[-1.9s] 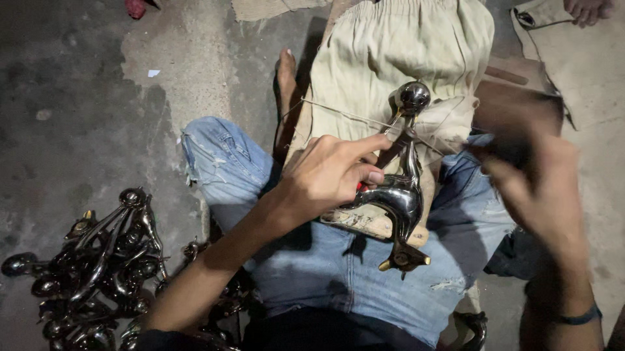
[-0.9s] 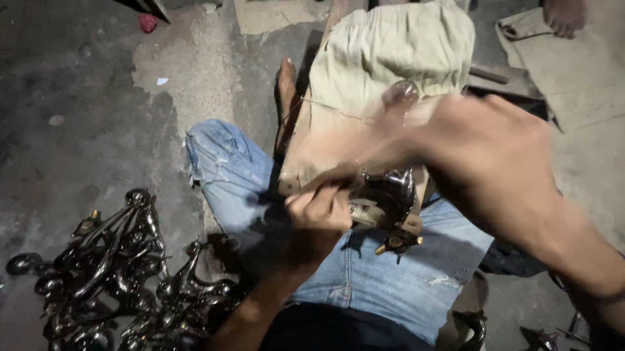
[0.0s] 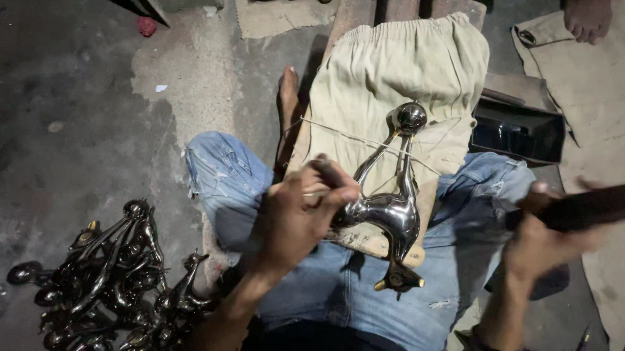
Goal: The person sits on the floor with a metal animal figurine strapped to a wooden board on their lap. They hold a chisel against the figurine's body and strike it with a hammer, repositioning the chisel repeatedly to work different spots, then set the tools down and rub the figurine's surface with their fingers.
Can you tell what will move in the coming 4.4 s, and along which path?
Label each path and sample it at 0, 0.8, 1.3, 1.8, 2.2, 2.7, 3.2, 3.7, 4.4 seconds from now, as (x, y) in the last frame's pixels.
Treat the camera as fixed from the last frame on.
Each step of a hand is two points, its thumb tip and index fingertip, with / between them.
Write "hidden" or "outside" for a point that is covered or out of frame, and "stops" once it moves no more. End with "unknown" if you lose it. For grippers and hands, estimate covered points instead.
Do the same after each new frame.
metal chisel with red tip: (331, 177) (343, 172) (349, 169) (401, 170) (413, 176) (415, 176) (406, 167) (387, 160) (383, 156)
wooden striking stick (hammer): (576, 211) (429, 161) (444, 149) (560, 176) (539, 160) (505, 159) (478, 165) (471, 104) (452, 116)
left hand: (347, 189)/(342, 188) (361, 194)/(357, 184) (355, 179)/(356, 172) (393, 191)/(400, 155) (391, 193)/(419, 163) (394, 192)/(416, 159) (387, 182)/(403, 156) (371, 178)/(379, 151) (375, 172)/(379, 142)
right hand: (528, 188)/(574, 178) (456, 155)/(391, 131) (464, 177)/(435, 118) (511, 194)/(538, 189) (504, 195)/(550, 164) (478, 200)/(514, 159) (475, 206)/(479, 143) (472, 145)/(477, 74) (468, 165)/(463, 104)

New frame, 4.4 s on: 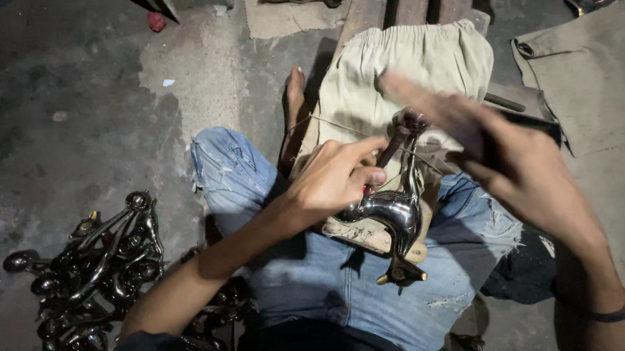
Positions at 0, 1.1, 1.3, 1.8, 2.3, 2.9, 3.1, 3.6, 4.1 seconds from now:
metal chisel with red tip: (387, 156) (396, 150) (433, 184) (452, 197) (428, 180) (404, 181) (405, 183) (385, 185) (403, 182)
wooden striking stick (hammer): (454, 120) (570, 193) (552, 223) (594, 197) (558, 117) (538, 86) (480, 134) (458, 123) (456, 121)
left hand: (379, 171)/(384, 143) (401, 180)/(405, 160) (429, 212)/(431, 169) (424, 215)/(451, 190) (420, 196)/(426, 173) (406, 191)/(401, 188) (403, 191)/(403, 183) (396, 201)/(386, 190) (401, 196)/(405, 189)
right hand: (469, 169)/(465, 109) (507, 205)/(564, 189) (493, 217)/(517, 209) (542, 194)/(576, 176) (519, 163)/(549, 107) (530, 139)/(554, 58) (505, 164)/(462, 107) (491, 150)/(460, 87) (492, 165)/(462, 90)

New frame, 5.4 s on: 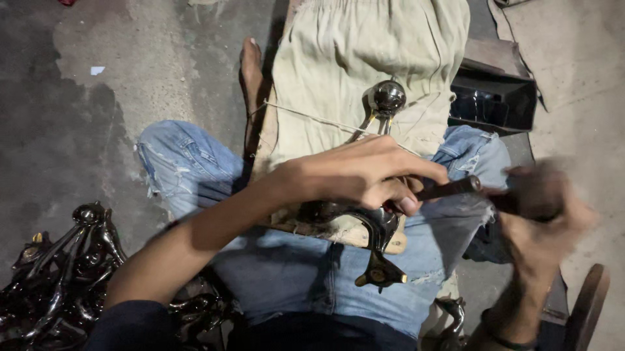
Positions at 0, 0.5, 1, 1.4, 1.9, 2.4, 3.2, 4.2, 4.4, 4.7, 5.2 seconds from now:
metal chisel with red tip: (441, 191) (437, 201) (436, 220) (435, 216) (440, 204) (435, 182) (404, 156) (369, 164) (376, 157) (371, 150) (376, 148)
wooden striking stick (hammer): (537, 193) (508, 203) (519, 236) (483, 235) (554, 225) (534, 171) (492, 89) (538, 106) (535, 127) (478, 81) (455, 50)
left hand: (404, 196)/(446, 181) (412, 200)/(439, 188) (406, 220)/(439, 220) (408, 213)/(430, 221) (411, 212)/(438, 215) (409, 198)/(434, 182) (386, 172)/(399, 142) (379, 176)/(373, 171) (383, 176)/(378, 163) (374, 168)/(372, 154) (371, 172)/(378, 152)
right hand: (497, 209)/(519, 188) (486, 205)/(491, 172) (488, 218)/(510, 203) (461, 230)/(475, 215) (507, 198)/(526, 198) (478, 193)/(481, 179) (463, 133)/(467, 95) (483, 144)/(496, 118) (478, 143)/(502, 133) (459, 123)/(482, 88) (465, 106)/(465, 33)

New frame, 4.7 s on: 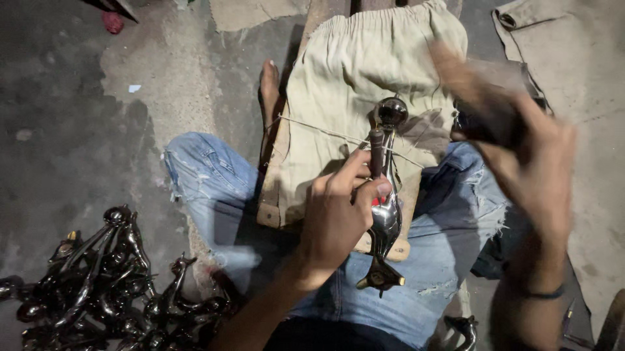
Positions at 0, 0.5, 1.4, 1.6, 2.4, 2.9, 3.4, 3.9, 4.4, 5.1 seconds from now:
metal chisel with red tip: (377, 161) (383, 160) (394, 173) (400, 175) (392, 183) (384, 180) (408, 185) (431, 190) (446, 209) (454, 246)
wooden striking stick (hammer): (480, 98) (456, 70) (524, 91) (517, 117) (482, 120) (542, 82) (470, 152) (524, 166) (593, 234) (514, 271)
left hand: (380, 178)/(378, 165) (378, 182)/(384, 164) (394, 186)/(393, 176) (399, 188)/(400, 173) (387, 195)/(389, 199) (393, 194)/(385, 188) (400, 200)/(404, 190) (418, 214)/(419, 205) (419, 226)/(444, 205) (418, 228)/(456, 234)
right hand: (463, 138)/(485, 104) (468, 121)/(464, 54) (506, 142)/(520, 103) (519, 152)/(530, 98) (505, 160)/(495, 91) (503, 129)/(528, 55) (525, 181)/(495, 134) (535, 211)/(540, 146) (525, 231)/(567, 211) (494, 261)/(556, 255)

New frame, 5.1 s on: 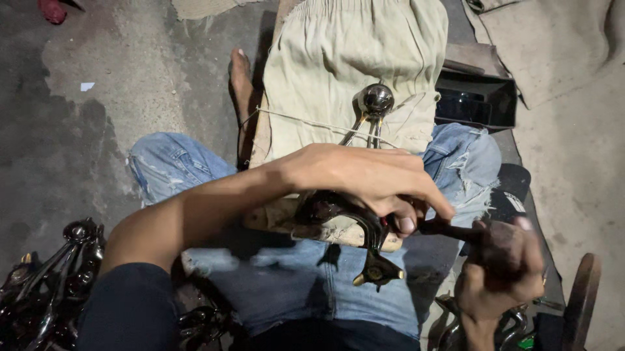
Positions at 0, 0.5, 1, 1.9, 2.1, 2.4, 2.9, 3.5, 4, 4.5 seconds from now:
metal chisel with red tip: (444, 230) (437, 244) (442, 227) (436, 212) (435, 172) (415, 173) (418, 180) (393, 173) (380, 173) (371, 175)
wooden striking stick (hammer): (501, 249) (539, 282) (511, 241) (487, 225) (510, 206) (505, 178) (529, 167) (506, 110) (452, 99) (441, 147)
left hand: (408, 216)/(445, 218) (405, 242)/(444, 245) (419, 228)/(456, 227) (402, 205)/(443, 200) (412, 184)/(445, 161) (387, 182)/(421, 159) (391, 188)/(422, 170) (384, 197)/(384, 179) (369, 194)/(373, 192) (366, 190)/(371, 196)
right hand: (481, 241)/(540, 230) (477, 252)/(544, 258) (458, 242)/(479, 231) (456, 234)/(489, 214) (460, 219)/(496, 198) (457, 195)/(487, 175) (487, 189)/(508, 161) (479, 157)/(517, 79) (459, 140)/(440, 92) (480, 174)/(446, 112)

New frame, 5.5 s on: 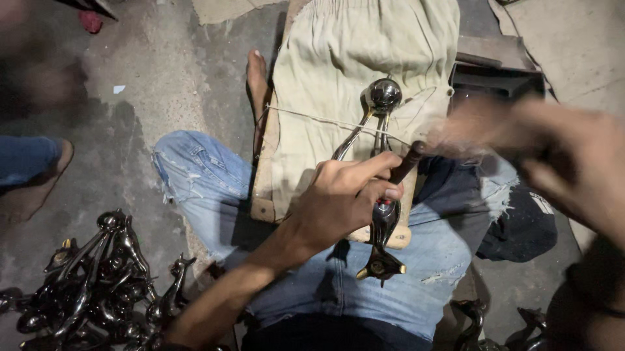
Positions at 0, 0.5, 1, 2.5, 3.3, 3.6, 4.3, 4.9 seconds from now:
metal chisel with red tip: (403, 169) (423, 178) (440, 209) (438, 172) (442, 186) (414, 147) (360, 142) (367, 141)
wooden striking stick (hammer): (498, 132) (580, 152) (566, 221) (539, 194) (501, 185) (500, 187) (410, 82) (402, 52)
left hand: (395, 188)/(397, 169) (396, 198)/(411, 175) (411, 220)/(440, 201) (420, 190)/(456, 167) (412, 192)/(448, 177) (404, 171)/(426, 140) (376, 157)/(361, 141) (374, 158)/(371, 143)
right hand: (523, 162)/(500, 125) (542, 196)/(553, 166) (514, 218)/(535, 199) (486, 201)/(504, 184) (476, 202)/(511, 175) (458, 196)/(485, 181) (436, 110)/(424, 60) (423, 89)/(405, 26)

